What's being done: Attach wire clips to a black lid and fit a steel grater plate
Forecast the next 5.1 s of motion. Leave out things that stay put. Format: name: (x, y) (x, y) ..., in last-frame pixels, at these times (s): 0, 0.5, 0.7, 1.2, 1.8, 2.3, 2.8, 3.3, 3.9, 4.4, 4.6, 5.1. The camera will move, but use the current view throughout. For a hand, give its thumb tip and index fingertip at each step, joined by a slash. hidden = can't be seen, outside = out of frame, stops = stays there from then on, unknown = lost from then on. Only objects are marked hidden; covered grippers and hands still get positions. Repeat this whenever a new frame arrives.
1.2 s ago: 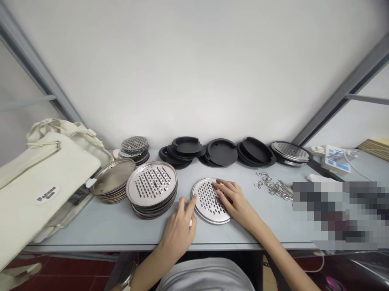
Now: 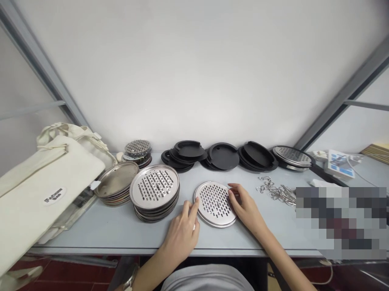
round perforated steel grater plate: (216, 203) (218, 208) (219, 207) (219, 209) (219, 209) (221, 202) (219, 202) (247, 216) (236, 218) (230, 216) (228, 214) (225, 213)
round black plastic lid: (189, 149) (189, 149) (189, 149) (189, 149) (189, 149) (189, 149) (190, 148) (203, 181) (213, 209) stops
left hand: (194, 218)/(200, 199) (192, 220)/(198, 201) (194, 218)/(195, 197) (199, 217)/(194, 209) (197, 209)/(196, 215) (187, 158)/(186, 163) (184, 143)/(179, 141) (196, 165)/(193, 165) (200, 210)/(194, 194) stops
right hand: (229, 191)/(227, 186) (228, 191)/(226, 187) (232, 190)/(229, 186) (236, 193)/(234, 186) (232, 192)/(228, 190) (237, 188)/(234, 188) (236, 190)/(234, 188) (259, 191)/(249, 188) (249, 199)/(243, 195) (240, 245)/(236, 199) (234, 247)/(227, 202) (229, 243)/(223, 205)

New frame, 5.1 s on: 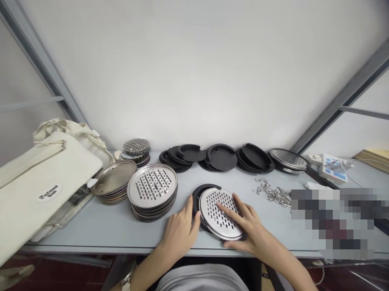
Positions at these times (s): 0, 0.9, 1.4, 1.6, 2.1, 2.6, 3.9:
round black plastic lid: (212, 209) (213, 209) (213, 209) (214, 209) (214, 208) (223, 207) (214, 205)
left hand: (197, 213)/(192, 194) (196, 212)/(192, 195) (199, 214)/(193, 196) (199, 214)/(192, 196) (195, 213)/(193, 196) (193, 216)/(193, 191) (195, 222)/(202, 204)
right hand: (225, 243)/(220, 205) (215, 240)/(211, 207) (213, 237)/(210, 207) (214, 237)/(210, 207) (218, 234)/(219, 199) (233, 228)/(233, 204) (239, 202)/(233, 195)

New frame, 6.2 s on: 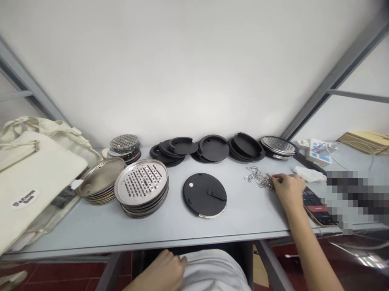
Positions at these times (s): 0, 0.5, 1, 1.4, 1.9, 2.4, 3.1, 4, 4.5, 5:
round black plastic lid: (205, 194) (205, 194) (205, 194) (205, 194) (202, 206) stops
small metal wire clip: hidden hidden (269, 177) (268, 175) (259, 174) (218, 173) (219, 180) stops

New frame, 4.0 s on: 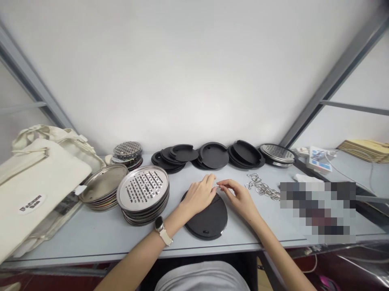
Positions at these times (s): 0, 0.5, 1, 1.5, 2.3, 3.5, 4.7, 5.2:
small metal wire clip: (217, 186) (217, 187) (218, 185) (219, 186) (217, 183) (220, 194) stops
left hand: (216, 188)/(216, 182) (219, 190)/(216, 188) (216, 189)/(217, 188) (217, 188)/(217, 188) (214, 187)/(214, 190) (219, 200)/(221, 193) (219, 200)/(221, 190) (219, 199)/(221, 195)
right hand: (222, 186)/(218, 185) (223, 186)/(220, 187) (220, 189)/(216, 185) (219, 191)/(216, 193) (223, 189)/(222, 192) (224, 198)/(228, 205) (223, 197)/(226, 205) (222, 196)/(224, 205)

